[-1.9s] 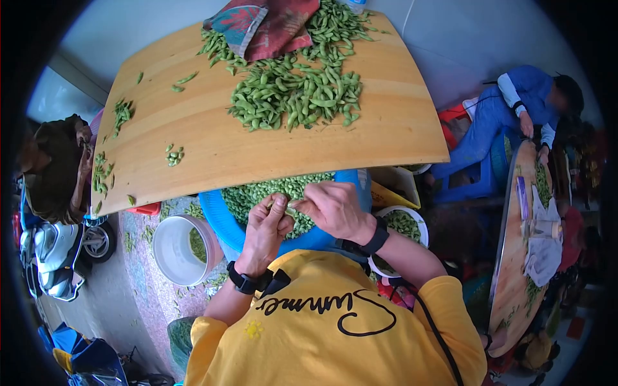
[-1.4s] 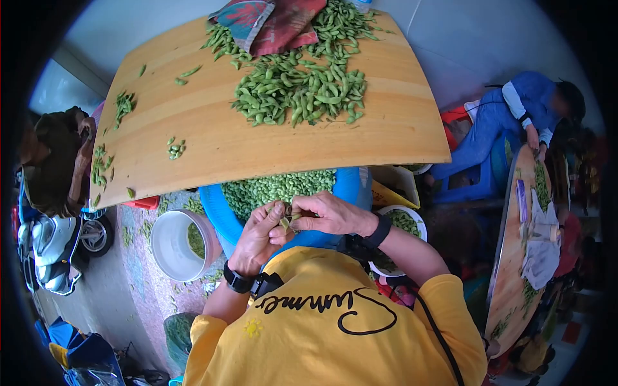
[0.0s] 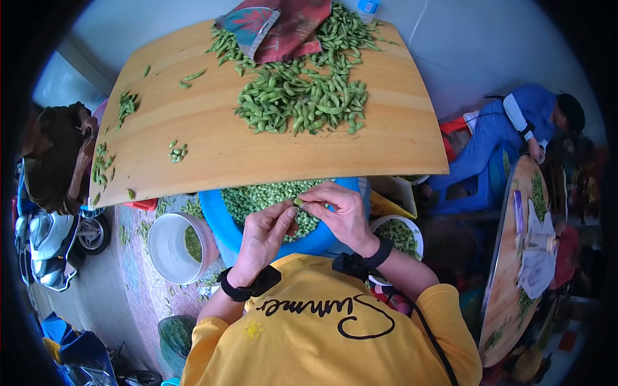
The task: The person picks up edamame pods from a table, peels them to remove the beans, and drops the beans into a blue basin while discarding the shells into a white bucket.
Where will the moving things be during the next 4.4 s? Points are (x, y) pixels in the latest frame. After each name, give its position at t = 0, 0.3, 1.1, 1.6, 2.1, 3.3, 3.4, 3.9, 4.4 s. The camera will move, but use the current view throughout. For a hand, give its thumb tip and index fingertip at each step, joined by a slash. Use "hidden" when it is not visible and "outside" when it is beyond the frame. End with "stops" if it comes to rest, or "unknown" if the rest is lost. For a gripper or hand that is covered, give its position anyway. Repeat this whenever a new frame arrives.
green edamame pod: hidden hidden hidden hidden hidden (315, 207) (319, 233) (309, 210) (295, 221)
left hand: (295, 212)/(298, 204) (292, 209)/(294, 201) (290, 195)/(304, 197) (291, 186)/(303, 192) (258, 184)/(267, 184) (307, 202)/(299, 214) (315, 240)/(306, 242) (194, 228)/(191, 210) (261, 217)/(266, 211)
right hand: (305, 208)/(303, 198) (307, 209)/(303, 199) (313, 203)/(312, 190) (305, 199)/(305, 189) (330, 128)/(332, 120) (315, 212)/(317, 206) (322, 232)/(322, 224) (311, 210)/(317, 209) (303, 224)/(302, 224)

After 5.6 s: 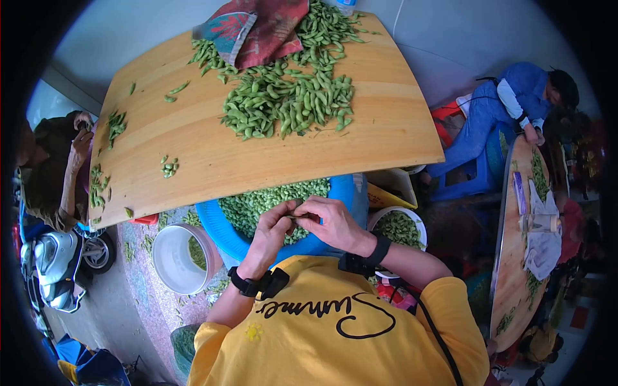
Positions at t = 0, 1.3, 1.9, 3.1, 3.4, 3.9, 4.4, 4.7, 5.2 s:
green edamame pod: (292, 217) (286, 203) hidden hidden hidden hidden hidden hidden hidden
green edamame pod: hidden hidden hidden (278, 196) (287, 190) (290, 199) (277, 202) (277, 204) (283, 209)
left hand: (288, 221)/(300, 210) (284, 207)/(286, 190) (258, 211)/(256, 199) (277, 207)/(268, 216) (289, 225)/(285, 226) (173, 265)/(154, 257) (278, 208)/(277, 200) (276, 211)/(273, 198) (284, 217)/(279, 202)
right hand: (301, 222)/(300, 214) (292, 210)/(306, 210) (294, 111)/(301, 109) (292, 207)/(290, 201) (289, 192)/(291, 184) (297, 204)/(291, 197) (288, 207)/(284, 197) (289, 205)/(286, 199) (292, 209)/(290, 204)

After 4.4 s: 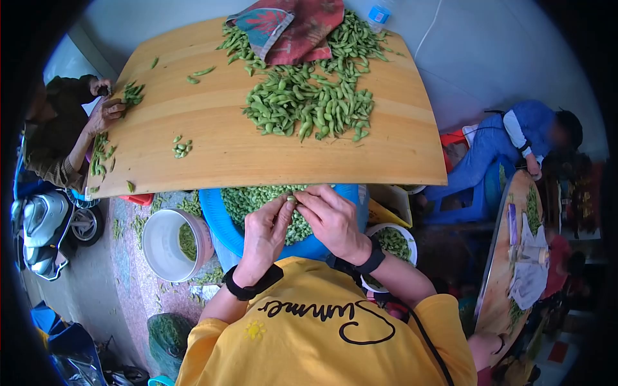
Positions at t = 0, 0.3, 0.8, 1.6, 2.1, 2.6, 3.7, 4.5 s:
green edamame pod: (292, 199) (291, 201) (296, 207) (297, 207) (305, 207) (304, 205) (307, 211) (305, 210)
left hand: (292, 205)/(290, 198) (289, 208)/(287, 195) (296, 215)/(293, 200) (292, 204)/(301, 200) (302, 210)/(307, 205) (300, 206)/(306, 204) (301, 209)/(306, 210) (303, 210)/(307, 217)
right hand: (302, 206)/(301, 195) (303, 204)/(301, 198) (305, 208)/(303, 204) (302, 211)/(307, 207) (309, 207)/(309, 211) (309, 206)/(308, 209) (305, 219)/(315, 219) (306, 210)/(316, 223)

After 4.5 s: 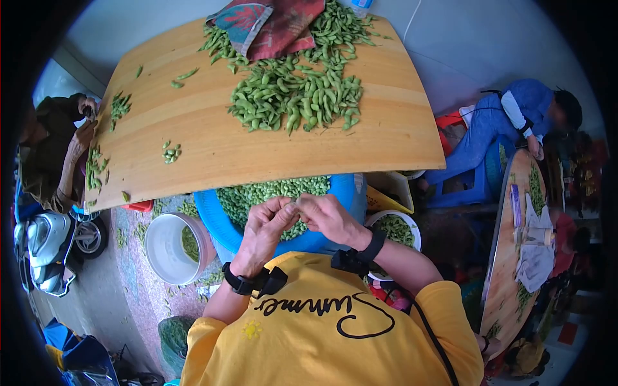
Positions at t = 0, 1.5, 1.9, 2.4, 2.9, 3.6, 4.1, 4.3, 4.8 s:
green edamame pod: hidden (289, 121) (289, 192) (290, 228) (300, 210) (291, 223) (291, 217) (292, 218) (292, 212)
left hand: (293, 206)/(298, 212) (254, 192)/(261, 191) (286, 199)/(283, 204) (287, 233)/(283, 238) (194, 234)/(192, 226) (288, 222)/(293, 221) (291, 217)/(293, 218) (288, 218)/(292, 216) (285, 216)/(282, 202)
right hand: (295, 206)/(308, 218) (300, 117)/(297, 112) (298, 196)/(295, 190) (295, 230)/(298, 227) (304, 211)/(300, 211) (296, 229)/(297, 227) (292, 224)/(300, 220) (295, 223)/(300, 228) (299, 213)/(303, 214)

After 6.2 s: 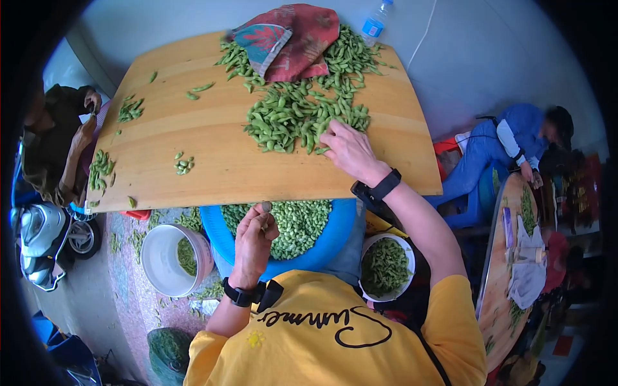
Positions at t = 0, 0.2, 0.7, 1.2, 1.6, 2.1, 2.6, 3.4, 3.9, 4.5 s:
green edamame pod: hidden (331, 151) (303, 199) (337, 176) (331, 174) (314, 206) (313, 215) (303, 224) hidden hidden
left hand: (267, 215)/(269, 208) (271, 213)/(276, 209) (289, 198)/(299, 216) (288, 207)/(300, 216) (299, 210)/(309, 215) (306, 209)/(316, 222) (305, 218)/(312, 219) (291, 210)/(303, 221) (290, 213)/(298, 214) (286, 215)/(297, 212)
right hand: (328, 151)/(325, 144) (334, 147)/(333, 142) (314, 199)/(304, 194) (338, 178)/(336, 173) (336, 179)/(336, 175) (328, 211)/(323, 202) (322, 216)/(321, 211) (309, 220)/(314, 216) (329, 170)/(332, 169) (334, 149)/(336, 143)

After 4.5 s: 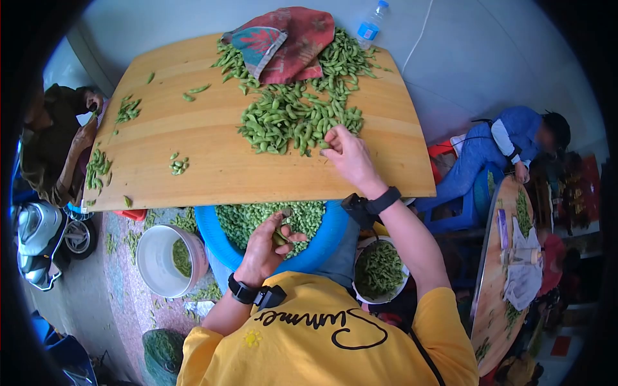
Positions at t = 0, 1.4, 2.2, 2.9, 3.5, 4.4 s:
green edamame pod: hidden (305, 208) (320, 189) (304, 203) (299, 213) (298, 222)
left hand: (278, 216)/(290, 213) (296, 209)/(306, 221) (297, 210)/(303, 220) (298, 211)/(297, 202) (294, 214)/(299, 206) (296, 219)/(292, 206)
right hand: (326, 150)/(328, 144) (314, 213)/(315, 209) (325, 191)/(324, 185) (313, 199)/(310, 202) (305, 219)/(306, 216) (304, 222)/(305, 221)

